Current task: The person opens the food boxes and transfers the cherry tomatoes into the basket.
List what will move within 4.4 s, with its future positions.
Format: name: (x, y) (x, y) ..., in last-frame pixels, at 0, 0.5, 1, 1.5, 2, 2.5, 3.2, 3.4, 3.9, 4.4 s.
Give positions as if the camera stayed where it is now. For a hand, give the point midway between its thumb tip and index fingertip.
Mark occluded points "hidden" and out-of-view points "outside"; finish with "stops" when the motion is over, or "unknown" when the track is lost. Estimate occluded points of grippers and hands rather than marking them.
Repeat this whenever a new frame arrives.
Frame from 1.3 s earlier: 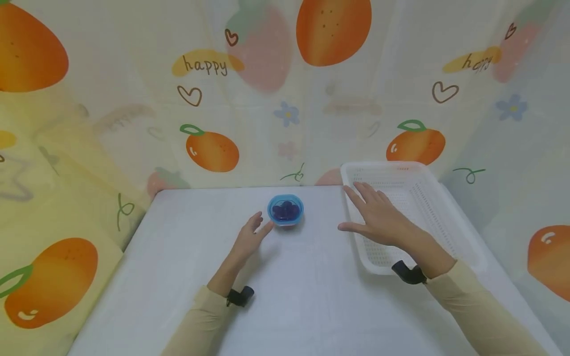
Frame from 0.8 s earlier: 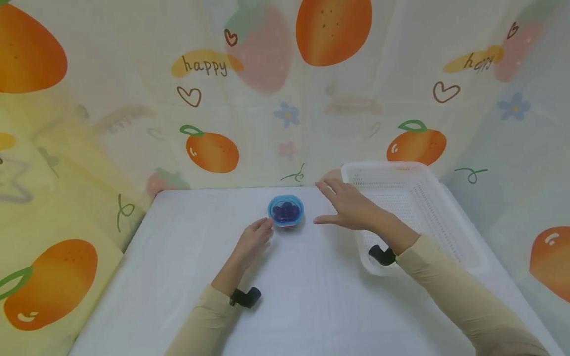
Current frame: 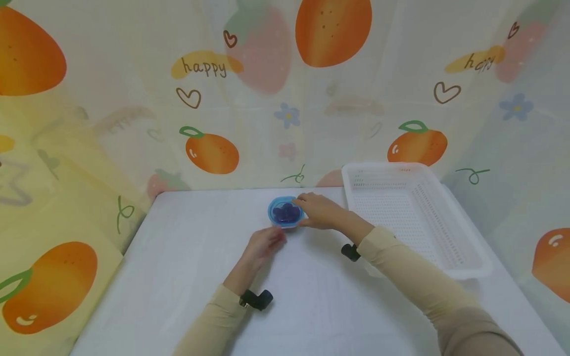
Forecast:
right hand: (290, 214) (288, 225) (288, 224) (287, 224) (287, 224) (285, 220) (286, 214) (285, 214) (284, 212) (285, 204)

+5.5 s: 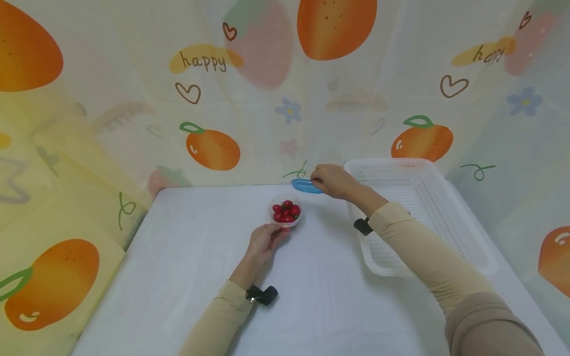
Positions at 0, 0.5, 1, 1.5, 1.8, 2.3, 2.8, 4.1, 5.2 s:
blue plastic lid: (308, 186) (321, 195) (323, 208) (323, 215) (323, 214) (321, 216) (320, 224) (320, 231) (320, 231)
right hand: (306, 184) (315, 188) (316, 198) (316, 202) (316, 201) (313, 201) (313, 205) (313, 201) (290, 202)

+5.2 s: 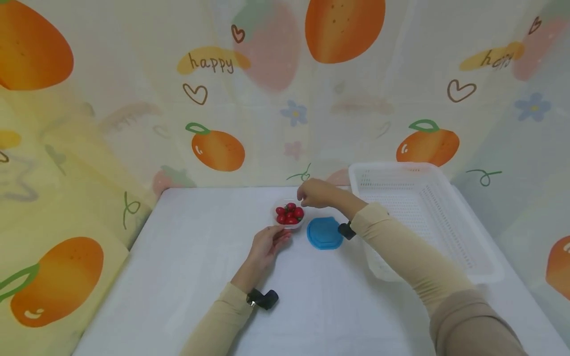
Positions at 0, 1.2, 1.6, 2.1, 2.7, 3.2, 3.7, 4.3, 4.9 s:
red cherry tomato: hidden hidden (289, 214) (289, 210) (296, 195) (315, 180) (348, 171) (369, 187) (366, 198)
right hand: (294, 203) (284, 221) (283, 221) (282, 216) (290, 198) (308, 181) (341, 172) (362, 190) (357, 198)

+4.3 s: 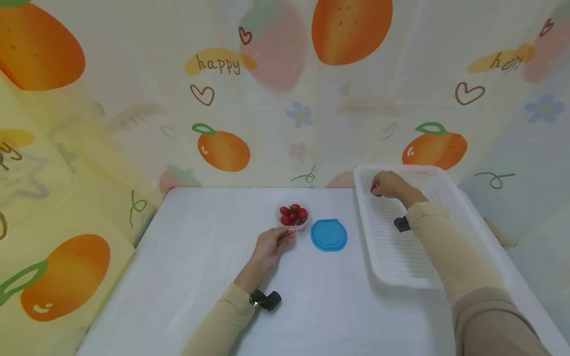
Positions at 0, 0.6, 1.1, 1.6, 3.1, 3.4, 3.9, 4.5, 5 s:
red cherry tomato: (374, 189) (371, 201) stops
red cherry tomato: (303, 214) (303, 214) (303, 214) (303, 214) hidden hidden hidden (300, 210) (304, 187)
right hand: (367, 192) (362, 200) (360, 186) (343, 176) (295, 216) (292, 217) (290, 217) (294, 211) (296, 192)

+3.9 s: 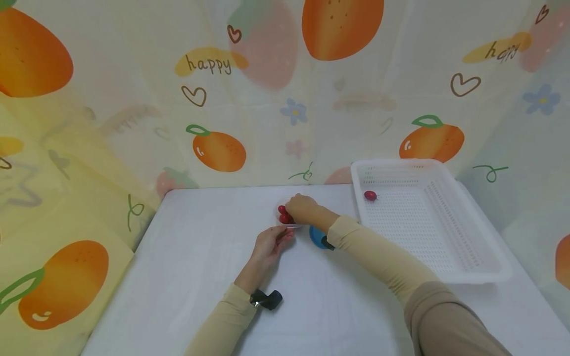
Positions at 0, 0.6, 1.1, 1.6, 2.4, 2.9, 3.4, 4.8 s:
red cherry tomato: hidden (297, 209) (301, 186) (323, 169) (368, 170) (381, 183) (382, 193) (382, 194)
right hand: (288, 216) (291, 210) (292, 191) (313, 173) (359, 171) (372, 184) (373, 194) (340, 167)

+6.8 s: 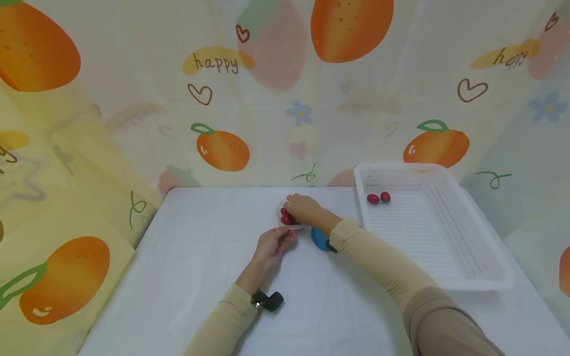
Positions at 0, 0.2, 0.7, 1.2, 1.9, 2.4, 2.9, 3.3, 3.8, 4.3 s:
red cherry tomato: (293, 207) (293, 207) (292, 206) (296, 200) (319, 180) (343, 168) (377, 171) (393, 180) (398, 190) (396, 195)
right hand: (287, 213) (288, 214) (288, 214) (291, 206) (310, 184) (333, 171) (367, 174) (384, 183) (388, 195) (386, 199)

